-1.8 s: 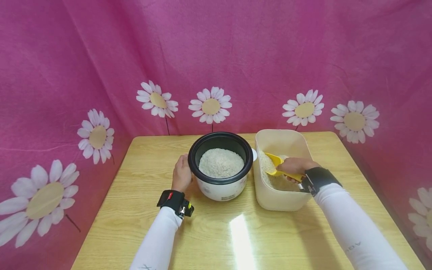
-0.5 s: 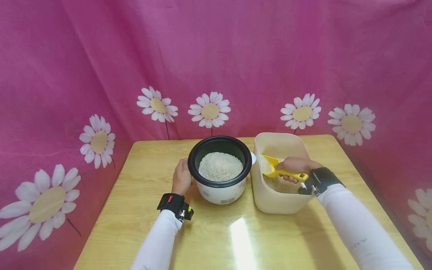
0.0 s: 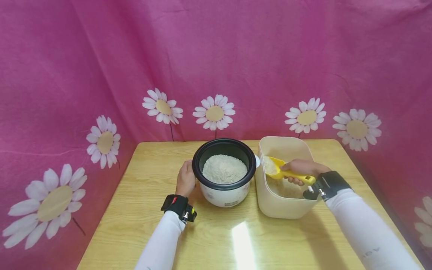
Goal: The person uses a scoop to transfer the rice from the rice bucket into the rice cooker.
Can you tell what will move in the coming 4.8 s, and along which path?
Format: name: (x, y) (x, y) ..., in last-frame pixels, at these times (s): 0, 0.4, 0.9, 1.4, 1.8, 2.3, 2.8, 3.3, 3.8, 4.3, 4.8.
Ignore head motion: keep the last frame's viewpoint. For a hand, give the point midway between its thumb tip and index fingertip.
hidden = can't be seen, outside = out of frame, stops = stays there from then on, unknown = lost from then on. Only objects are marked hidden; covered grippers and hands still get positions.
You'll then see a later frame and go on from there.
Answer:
yellow plastic scoop: (279, 170) (280, 168) (283, 163) (287, 162) (291, 162) (294, 159) (292, 157) (275, 155) (254, 157) (241, 160) (240, 161)
right hand: (282, 173) (284, 171) (286, 168) (291, 166) (294, 166) (297, 165) (295, 162) (278, 164) (258, 169) (247, 172) (246, 171)

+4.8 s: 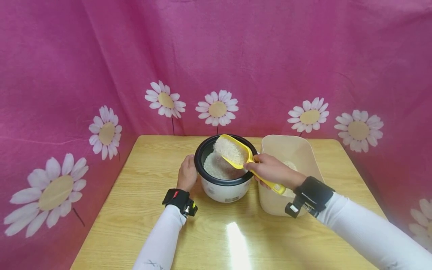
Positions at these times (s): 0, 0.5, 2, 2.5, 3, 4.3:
yellow plastic scoop: (243, 158) (245, 158) (241, 155) (253, 149) (284, 143) (284, 167)
right hand: (249, 168) (250, 168) (254, 166) (264, 159) (289, 155) (289, 178)

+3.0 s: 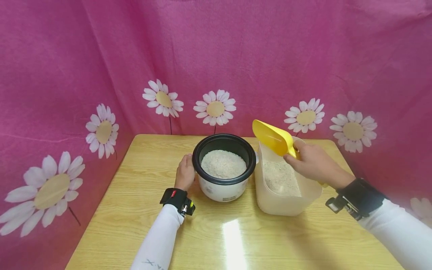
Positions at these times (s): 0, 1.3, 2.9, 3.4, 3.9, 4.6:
yellow plastic scoop: (281, 143) (281, 166) hidden (282, 171) (279, 173) (277, 175)
right hand: (286, 154) (286, 177) unknown

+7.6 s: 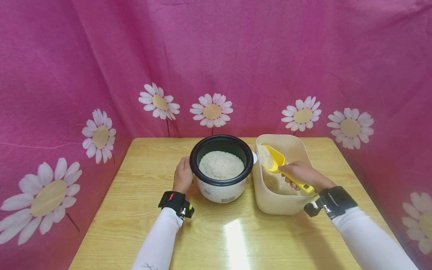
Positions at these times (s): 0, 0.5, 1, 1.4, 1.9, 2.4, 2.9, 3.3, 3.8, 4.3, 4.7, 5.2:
yellow plastic scoop: (278, 165) (279, 163) (280, 163) (280, 162) (282, 160) (286, 157) (288, 154) (280, 152) (260, 150) (249, 151) (246, 152) (246, 151)
right hand: (281, 171) (281, 169) (281, 169) (282, 167) (284, 166) (287, 163) (290, 161) (283, 160) (264, 159) (256, 162) (251, 163) (251, 161)

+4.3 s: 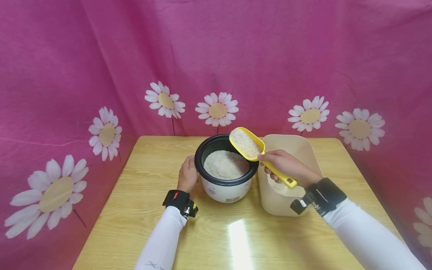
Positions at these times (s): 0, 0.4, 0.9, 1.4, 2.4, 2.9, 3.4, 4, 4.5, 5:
yellow plastic scoop: (255, 151) (251, 152) (251, 151) (253, 149) (252, 143) (266, 141) (298, 147) (295, 161) (291, 165) (292, 169)
right hand: (262, 163) (256, 164) (256, 161) (259, 159) (262, 154) (273, 153) (302, 159) (301, 172) (300, 176) (302, 178)

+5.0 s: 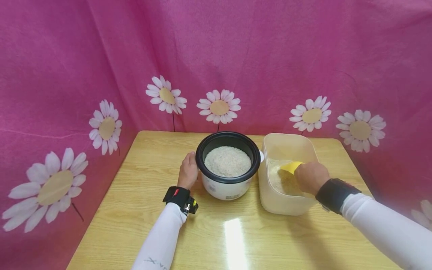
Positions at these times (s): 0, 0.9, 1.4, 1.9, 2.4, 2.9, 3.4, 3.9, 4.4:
yellow plastic scoop: (293, 168) (293, 179) (296, 186) (293, 185) (286, 183) (281, 180) (280, 177) (280, 173) (279, 170)
right hand: (303, 177) (302, 186) (305, 189) (298, 188) (290, 185) (283, 182) (282, 180) (282, 175) (280, 173)

